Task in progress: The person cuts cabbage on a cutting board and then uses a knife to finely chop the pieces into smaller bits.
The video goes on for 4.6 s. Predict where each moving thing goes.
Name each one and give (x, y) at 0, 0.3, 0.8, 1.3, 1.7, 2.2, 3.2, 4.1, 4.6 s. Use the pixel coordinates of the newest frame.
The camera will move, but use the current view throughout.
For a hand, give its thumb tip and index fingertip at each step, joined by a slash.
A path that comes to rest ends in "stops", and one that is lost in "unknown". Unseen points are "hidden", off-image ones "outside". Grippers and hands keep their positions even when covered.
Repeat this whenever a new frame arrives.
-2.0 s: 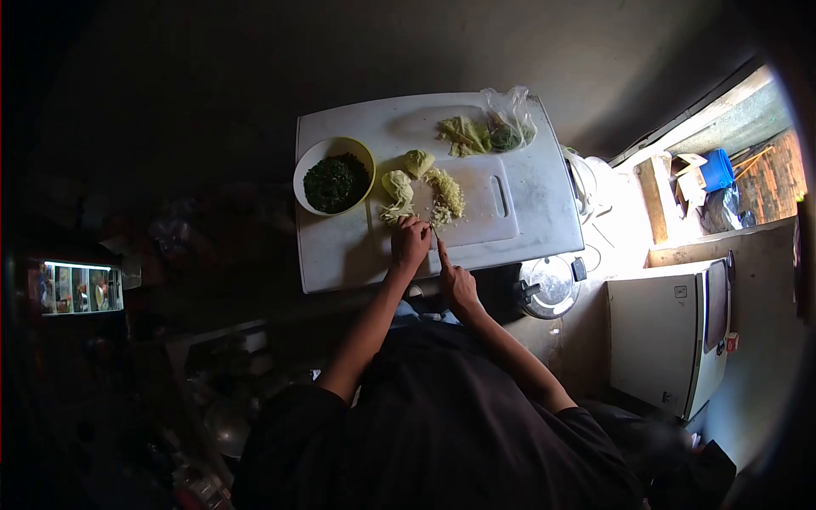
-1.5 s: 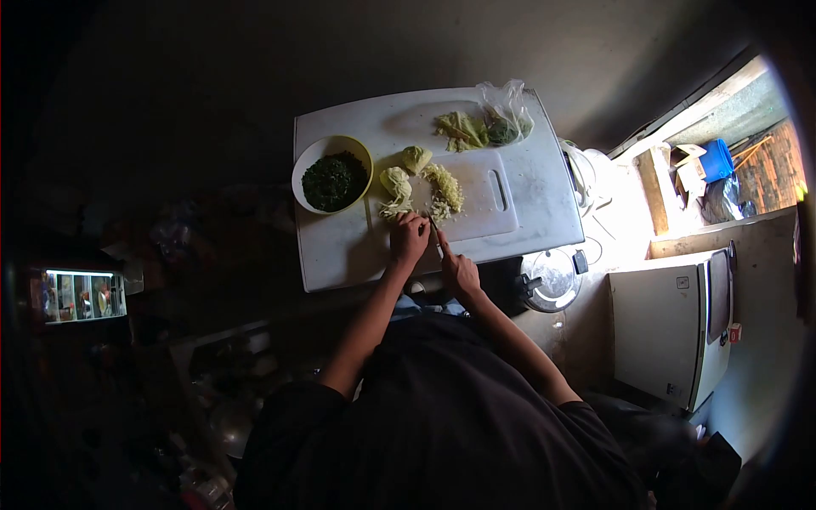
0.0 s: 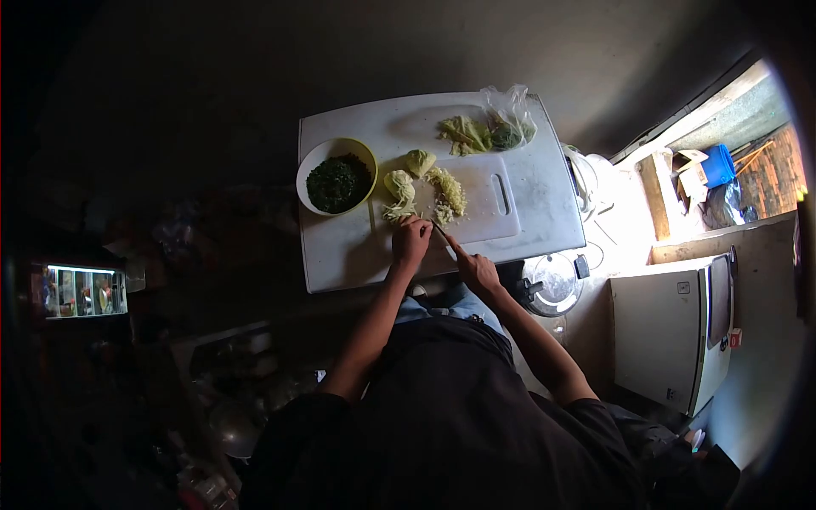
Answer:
right hand: (465, 261)/(451, 232) (460, 250)/(449, 222) (455, 260)/(447, 231) (452, 259)/(445, 231) (459, 256)/(444, 228) (452, 250)/(441, 225) (460, 255)/(450, 224) (460, 255)/(450, 225) (454, 246)/(448, 217)

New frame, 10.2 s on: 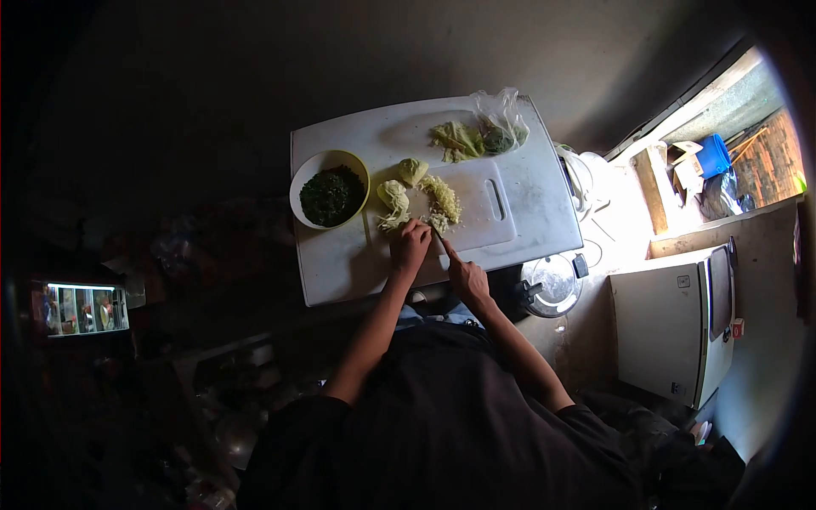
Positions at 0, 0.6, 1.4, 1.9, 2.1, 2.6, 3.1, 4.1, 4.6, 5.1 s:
small kitchen knife: (440, 237) (437, 234) (434, 237) (435, 239) (436, 242) (432, 249) (452, 250) (438, 242) stops
left hand: (430, 229)/(428, 226) (429, 229)/(427, 226) (423, 236)/(420, 226) (417, 226)/(414, 219) (417, 227)/(416, 218) (414, 238)/(414, 227) (421, 237)/(419, 227) (425, 231)/(425, 227) stops
right hand: (456, 261)/(447, 237) (455, 262)/(447, 235) (451, 267)/(442, 238) (452, 269)/(444, 243) (454, 269)/(445, 243) (455, 274)/(446, 248) (465, 272)/(464, 245) (454, 272)/(443, 242) (457, 266)/(446, 237) (461, 266)/(448, 235)

